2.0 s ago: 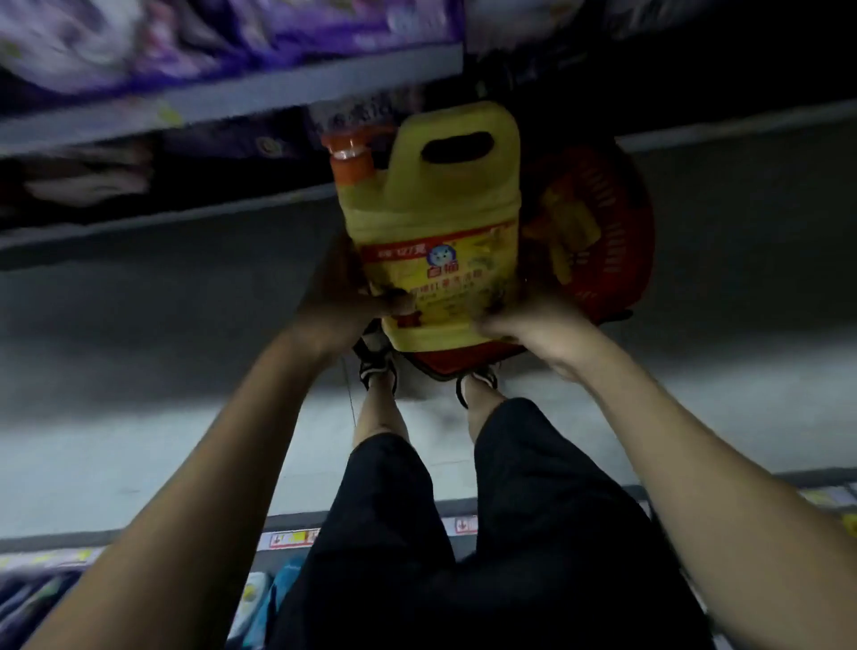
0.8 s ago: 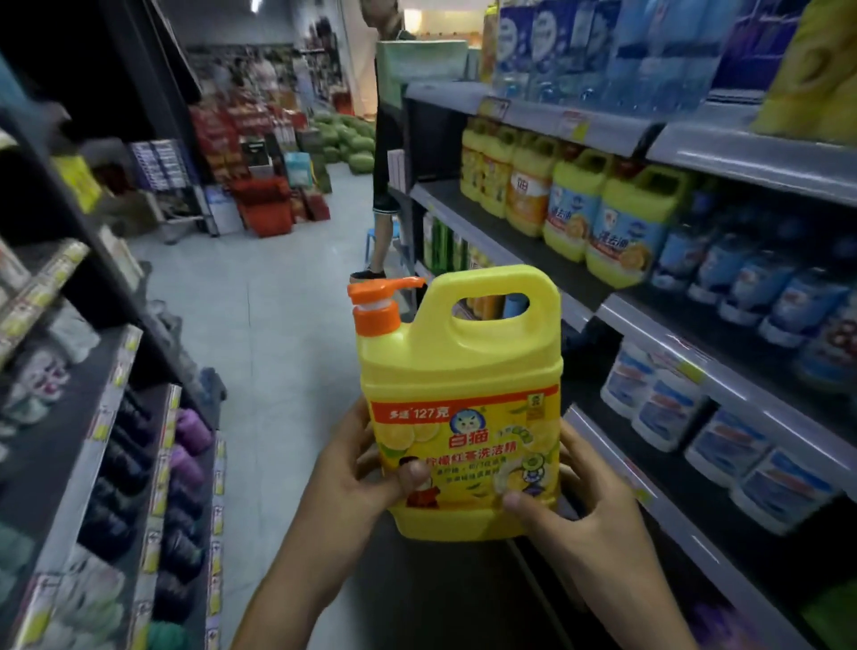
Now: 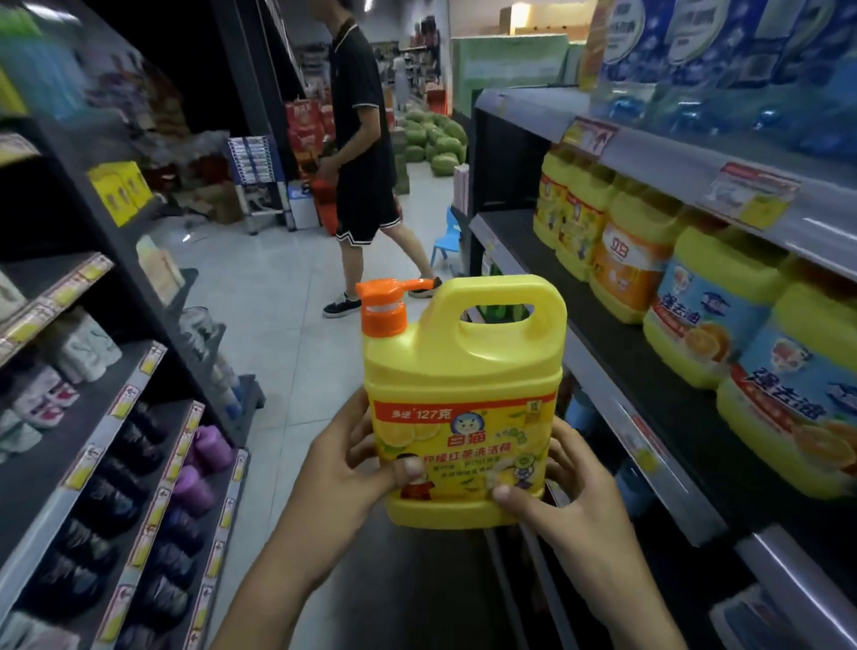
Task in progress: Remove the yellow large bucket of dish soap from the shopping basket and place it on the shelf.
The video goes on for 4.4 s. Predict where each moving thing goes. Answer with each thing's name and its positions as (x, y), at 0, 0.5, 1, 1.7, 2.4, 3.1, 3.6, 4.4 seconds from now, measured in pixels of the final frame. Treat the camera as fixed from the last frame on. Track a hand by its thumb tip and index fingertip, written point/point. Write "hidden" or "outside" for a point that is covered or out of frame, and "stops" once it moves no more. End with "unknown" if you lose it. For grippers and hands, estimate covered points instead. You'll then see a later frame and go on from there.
yellow dish soap jug with orange pump: (463, 402) (386, 251) (457, 193) (518, 190) (513, 176) (528, 176) (521, 171) (515, 164)
left hand: (432, 469)/(407, 388) (363, 278)/(353, 244) (435, 204)/(433, 185) (494, 201)/(509, 183) (502, 182)/(509, 170) (519, 187)/(527, 170) (514, 186)/(514, 167) (526, 201)/(545, 184)
right hand: (488, 492)/(522, 408) (405, 304)/(422, 264) (464, 239)/(488, 209) (504, 214)/(543, 207) (507, 206)/(528, 199) (539, 228)/(563, 218) (542, 234)/(564, 227) (542, 250)/(564, 239)

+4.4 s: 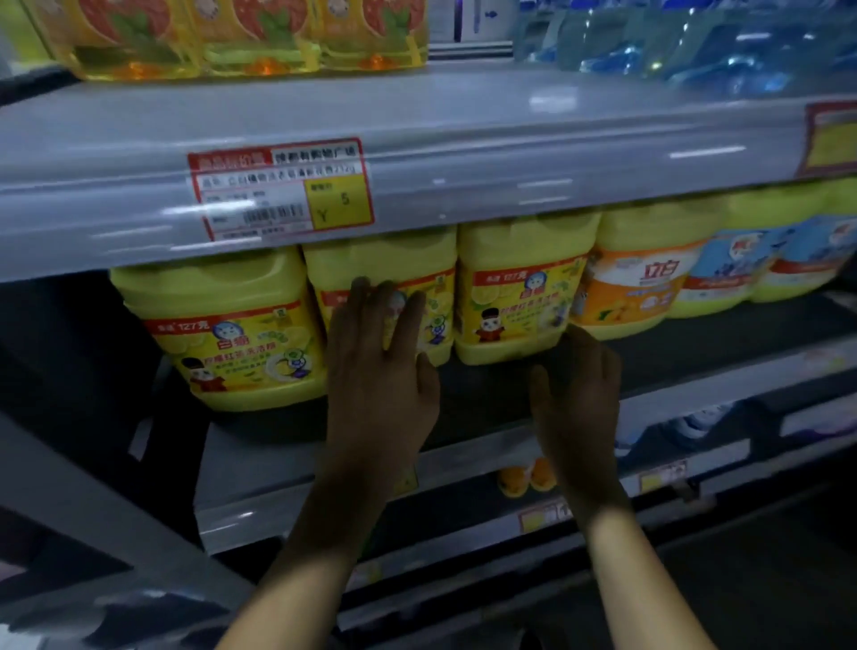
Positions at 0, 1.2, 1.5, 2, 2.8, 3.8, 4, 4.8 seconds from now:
left hand: (415, 352)/(410, 295) outside outside outside outside outside unknown
right hand: (540, 369)/(570, 325) outside outside outside outside outside outside outside

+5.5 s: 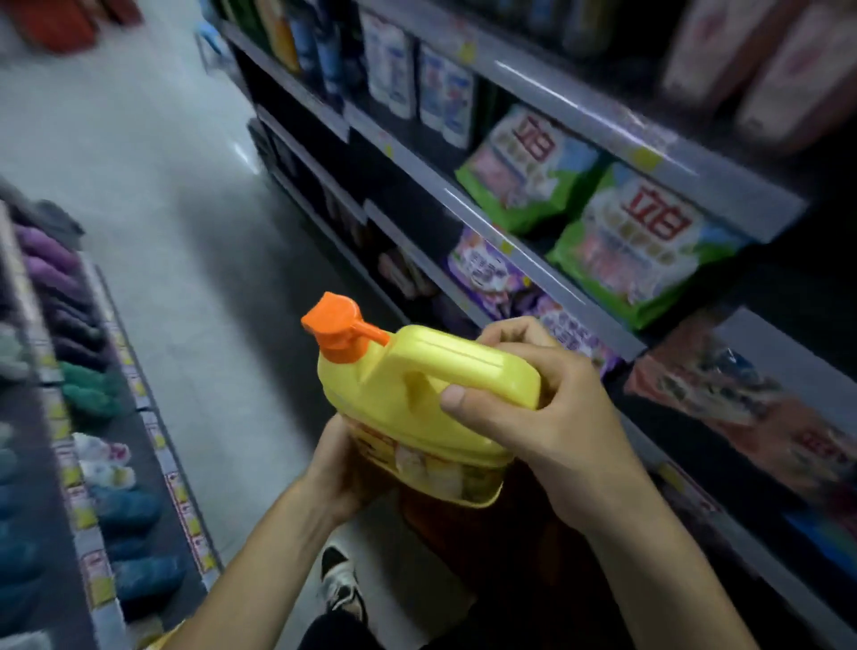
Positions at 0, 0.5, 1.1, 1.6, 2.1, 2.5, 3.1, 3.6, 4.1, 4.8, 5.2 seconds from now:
yellow dish soap jug with orange pump: (426, 415) outside outside outside outside outside outside outside outside outside outside
left hand: (390, 386)/(430, 400) outside/(34, 232) outside outside outside outside outside outside outside outside outside
right hand: (448, 401)/(454, 403) outside outside/(1, 19) outside outside outside outside outside outside outside outside

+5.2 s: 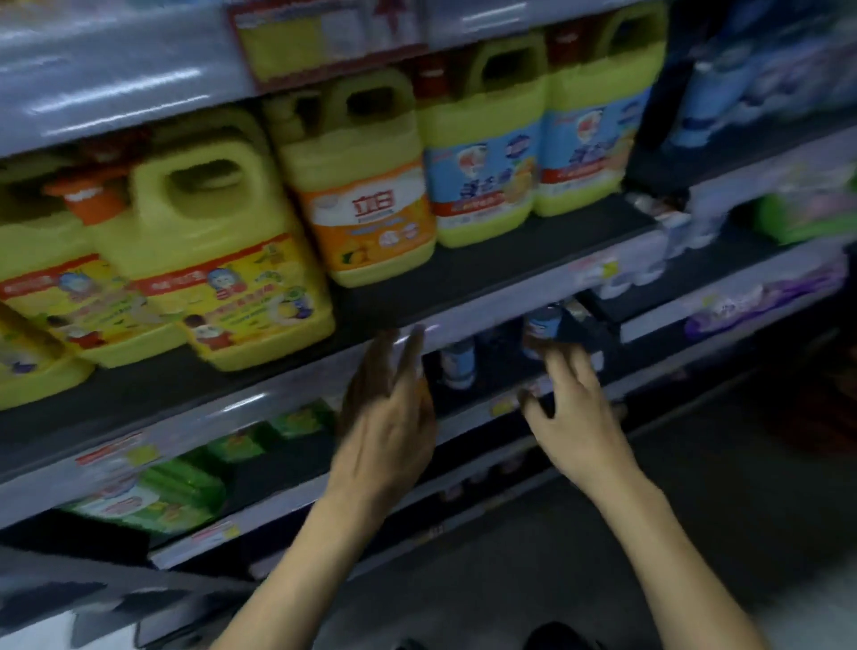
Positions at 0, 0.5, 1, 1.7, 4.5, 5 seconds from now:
left hand: (418, 399)/(406, 327) outside outside outside unknown
right hand: (523, 391)/(529, 340) outside outside outside unknown

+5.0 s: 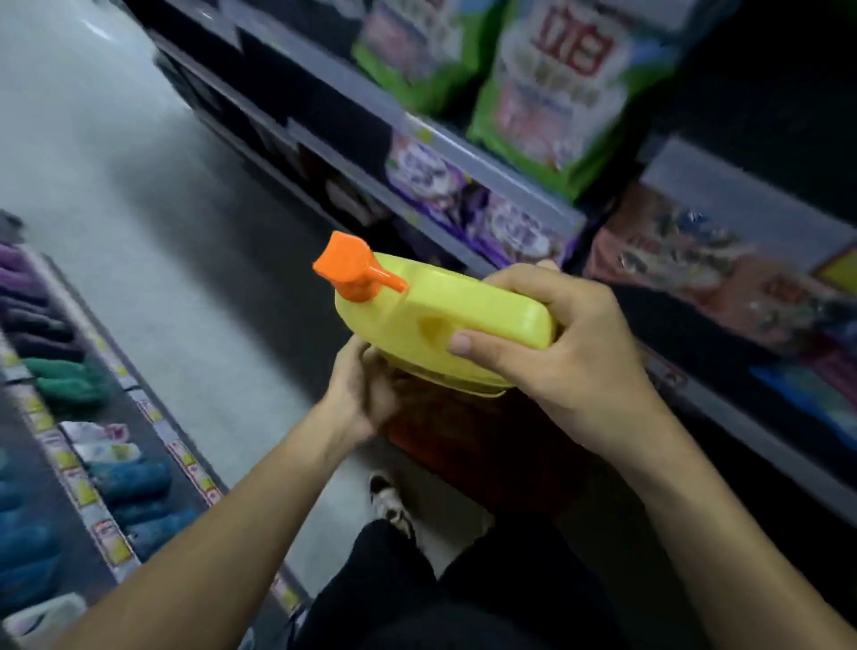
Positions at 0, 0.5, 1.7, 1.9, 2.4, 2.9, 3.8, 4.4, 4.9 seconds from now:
yellow dish soap jug with orange pump: (439, 328) outside outside outside outside outside outside outside outside
left hand: (387, 327)/(425, 335) outside outside outside outside outside outside outside outside
right hand: (445, 349)/(468, 321) outside outside outside outside outside outside outside outside

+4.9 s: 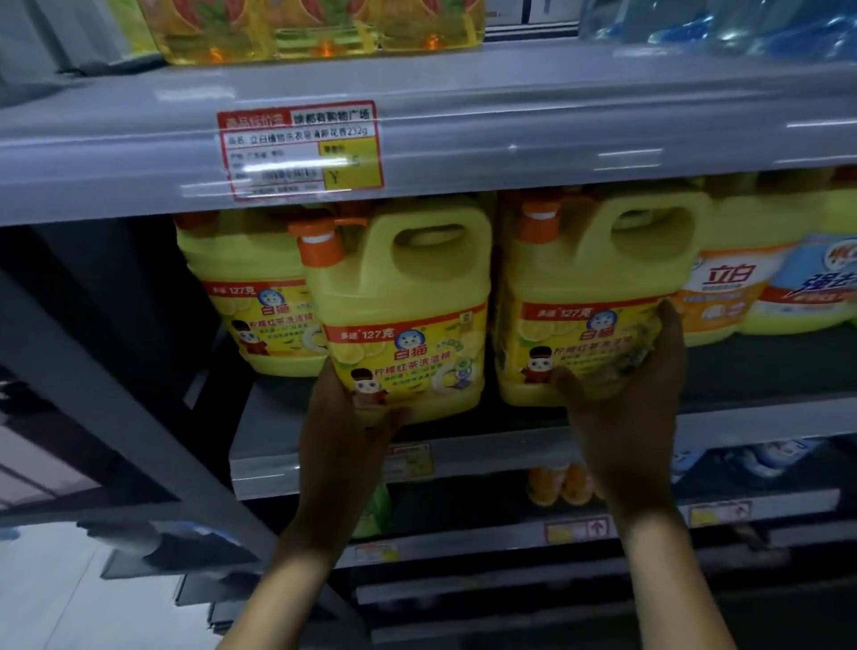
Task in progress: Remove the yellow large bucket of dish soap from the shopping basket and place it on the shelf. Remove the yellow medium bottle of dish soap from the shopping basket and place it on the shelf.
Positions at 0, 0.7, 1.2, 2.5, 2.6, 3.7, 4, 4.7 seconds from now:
yellow dish soap jug with orange pump: (254, 295) (254, 295) (270, 294) (308, 357) (308, 357) hidden hidden hidden
yellow dish soap jug with orange pump: (402, 315) (428, 309) (430, 311) (434, 327) (434, 327) hidden hidden hidden
left hand: (410, 413)/(365, 347) (358, 380)/(307, 327) (305, 348)/(238, 322) outside outside outside outside outside
right hand: (562, 365)/(661, 308) (522, 384)/(598, 340) (444, 391)/(494, 355) outside outside outside unknown

